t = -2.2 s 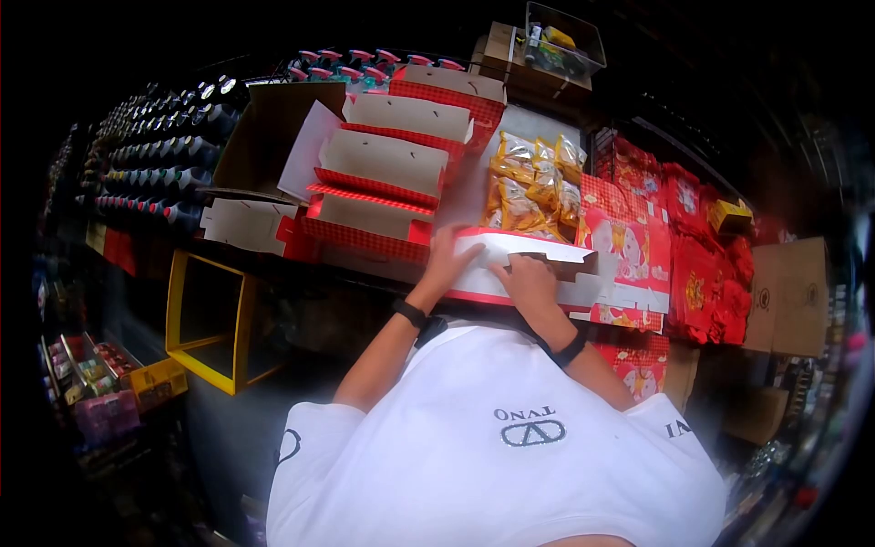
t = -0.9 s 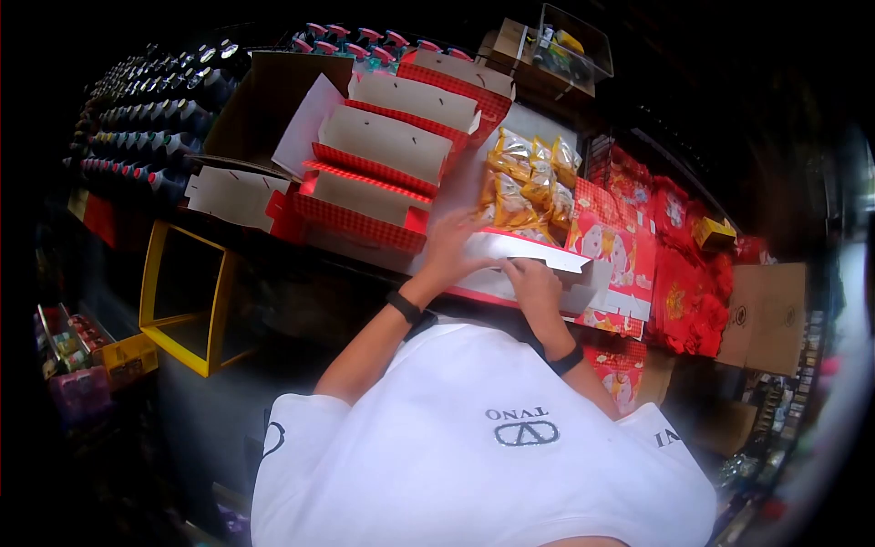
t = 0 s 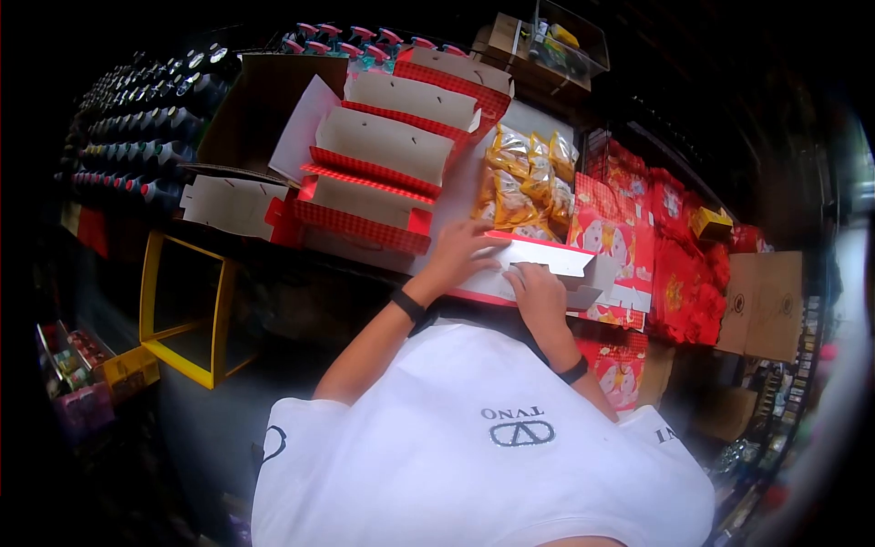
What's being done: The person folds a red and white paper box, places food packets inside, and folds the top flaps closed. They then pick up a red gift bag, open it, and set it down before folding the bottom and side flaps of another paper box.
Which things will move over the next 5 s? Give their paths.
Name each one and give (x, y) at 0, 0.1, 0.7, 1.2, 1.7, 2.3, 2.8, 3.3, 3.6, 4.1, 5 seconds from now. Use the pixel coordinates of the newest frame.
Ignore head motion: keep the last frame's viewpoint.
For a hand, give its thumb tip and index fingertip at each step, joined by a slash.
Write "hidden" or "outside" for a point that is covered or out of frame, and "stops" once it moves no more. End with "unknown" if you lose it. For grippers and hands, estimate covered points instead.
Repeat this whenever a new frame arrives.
red and white paper box: (511, 271) (513, 274) (523, 273) (529, 284) (521, 287) (533, 285) (552, 292) (550, 285) (549, 283) (545, 277) (538, 281)
left hand: (496, 265)/(505, 242) (497, 267)/(507, 245) (500, 269)/(513, 244) (511, 277)/(530, 252) (510, 274)/(532, 250) (516, 289)/(544, 257) (518, 287)/(551, 261) (519, 287)/(544, 260) (525, 284)/(543, 258) (525, 276)/(537, 254) (521, 279)/(540, 254)
right hand: (511, 275)/(519, 270) (514, 280)/(523, 271) (520, 290)/(526, 269) (528, 285)/(532, 281) (523, 285)/(530, 274) (552, 308)/(561, 303) (579, 310)/(594, 306) (552, 300)/(550, 292) (553, 299)/(553, 301) (553, 292)/(555, 302) (546, 286)/(543, 301)

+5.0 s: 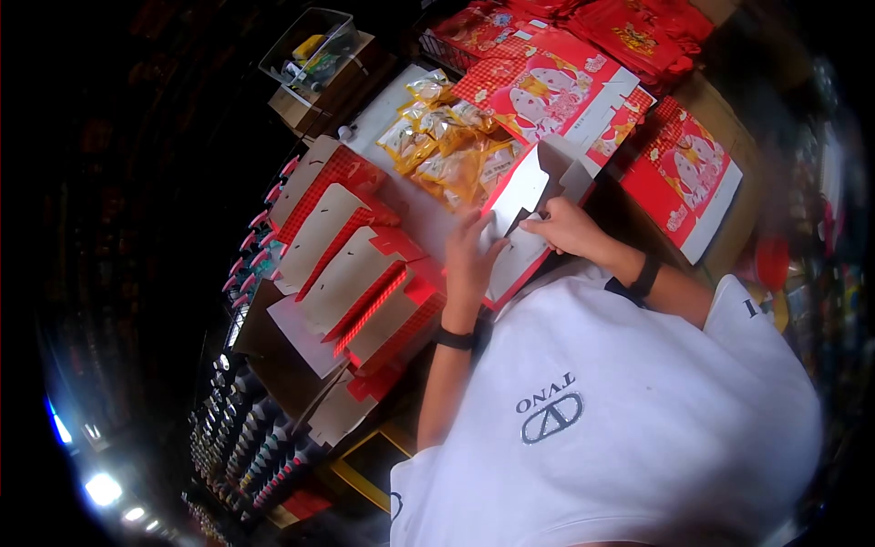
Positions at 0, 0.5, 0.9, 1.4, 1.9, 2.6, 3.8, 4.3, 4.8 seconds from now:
left hand: (504, 243)/(489, 213) (501, 248)/(485, 210) (503, 244)/(477, 208) (522, 226)/(496, 192) (517, 225)/(503, 197) (508, 225)/(491, 203) (509, 226)/(494, 201) (531, 217)/(528, 184) (541, 212)/(522, 164)
right hand: (524, 225)/(540, 231) (518, 219)/(535, 231) (536, 223)/(551, 221) (535, 216)/(548, 233) (537, 214)/(551, 207) (519, 218)/(531, 215) (528, 223)/(531, 209) (558, 186)/(547, 149) (555, 188)/(559, 162)

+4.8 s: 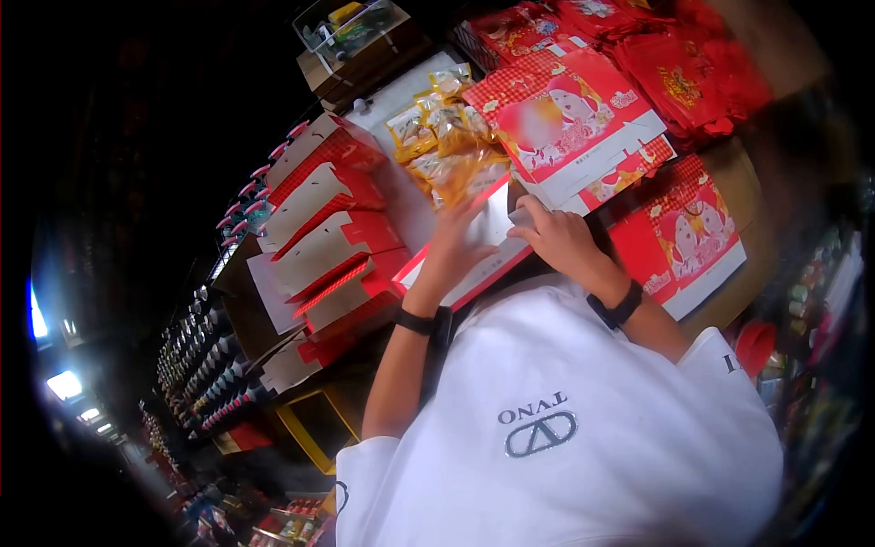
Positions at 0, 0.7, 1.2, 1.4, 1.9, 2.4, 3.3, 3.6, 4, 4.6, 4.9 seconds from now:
red and white paper box: (468, 246) (465, 243) (453, 254) (449, 254) (453, 253) (455, 254) (454, 255) (454, 253) (457, 249) (466, 246) (468, 244)
left hand: (494, 250)/(486, 200) (494, 239)/(482, 199) (493, 266)/(455, 214) (491, 266)/(448, 212) (492, 268)/(445, 212) (494, 268)/(447, 212) (496, 272)/(474, 217) (496, 270)/(473, 216) (494, 231)/(476, 196) (500, 230)/(487, 189) (501, 229)/(488, 187)
right hand: (512, 232)/(526, 206) (504, 232)/(517, 208) (483, 235)/(491, 212) (479, 233)/(490, 212) (480, 222)/(492, 201) (483, 223)/(494, 203) (502, 224)/(501, 213) (519, 219)/(518, 206) (518, 218)/(513, 193) (527, 220)/(526, 210) (528, 217)/(524, 202)

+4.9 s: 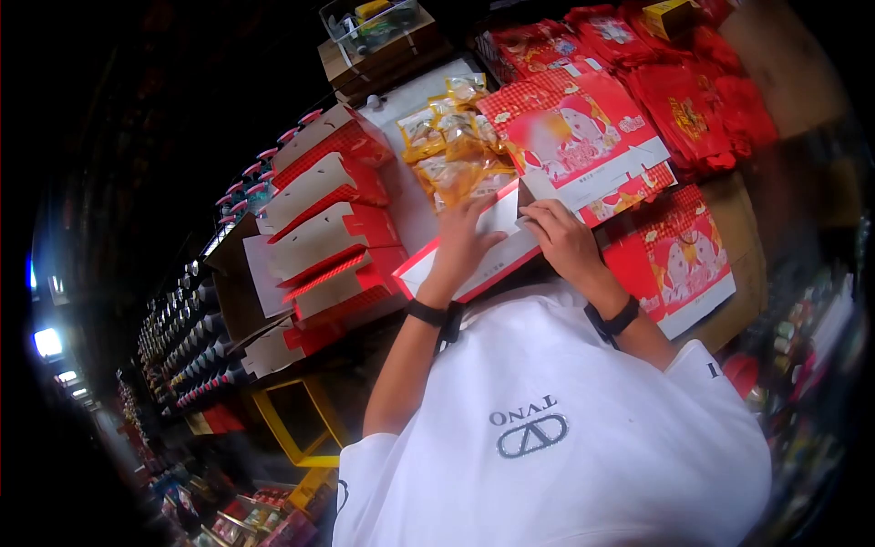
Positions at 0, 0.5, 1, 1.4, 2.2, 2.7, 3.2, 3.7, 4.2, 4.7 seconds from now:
left hand: (502, 236)/(493, 193) (510, 231)/(510, 198) (511, 222)/(523, 205) (510, 223)/(515, 209) (506, 223)/(521, 207) (510, 216)/(515, 209) (525, 238)/(514, 209) (528, 219)/(511, 202) (527, 219)/(512, 199) (511, 240)/(516, 209)
right hand: (530, 226)/(527, 211) (534, 229)/(531, 201) (568, 221)/(571, 204) (522, 222)/(532, 183) (544, 229)/(534, 204) (537, 232)/(539, 213) (544, 201)/(543, 195) (541, 191)/(532, 184) (541, 214)/(538, 187) (522, 225)/(532, 208)

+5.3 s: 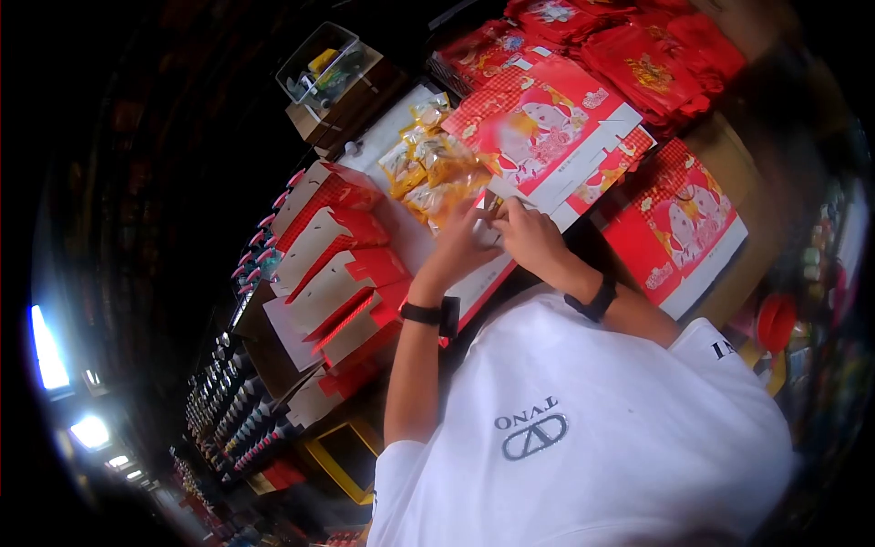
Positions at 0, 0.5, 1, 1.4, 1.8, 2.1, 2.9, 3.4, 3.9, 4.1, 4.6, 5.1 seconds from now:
left hand: (497, 250)/(490, 217) (500, 250)/(490, 222) (497, 249)/(488, 222) (491, 248)/(483, 218) (496, 247)/(482, 217) (500, 248)/(487, 214) (497, 250)/(465, 200) (496, 246)/(474, 197) stops
right hand: (497, 222)/(505, 216) (499, 217)/(501, 219) (501, 216)/(503, 216) (517, 200)/(524, 185) (481, 210)/(472, 185) (484, 208)/(470, 201) (491, 230)/(479, 190) (495, 228)/(482, 187) (495, 216)/(483, 188) (492, 218)/(483, 186) (518, 215)/(512, 199) (509, 255)/(497, 247)

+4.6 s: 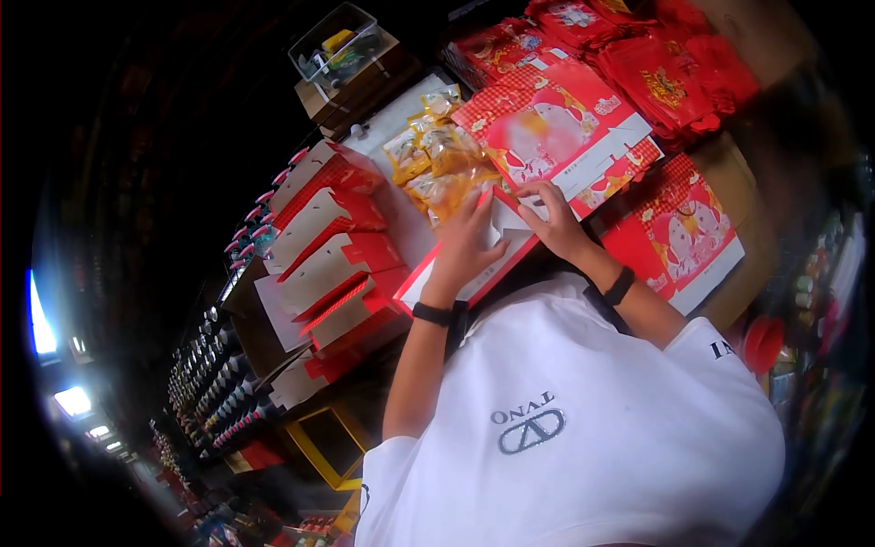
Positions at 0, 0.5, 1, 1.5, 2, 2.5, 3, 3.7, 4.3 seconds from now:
left hand: (506, 245)/(491, 191) (494, 249)/(485, 194) (489, 242)/(477, 192) (489, 249)/(476, 202) (495, 248)/(482, 206) (503, 246)/(491, 205) (496, 239)/(488, 202) (502, 245)/(512, 215) (504, 239)/(511, 211)
right hand: (523, 212)/(518, 196) (510, 252)/(498, 242) (518, 249)/(501, 235) (521, 252)/(517, 243) (525, 254)/(514, 247) (513, 248)/(507, 242) (517, 250)/(510, 244) (520, 256)/(519, 246) (520, 245)/(512, 241)

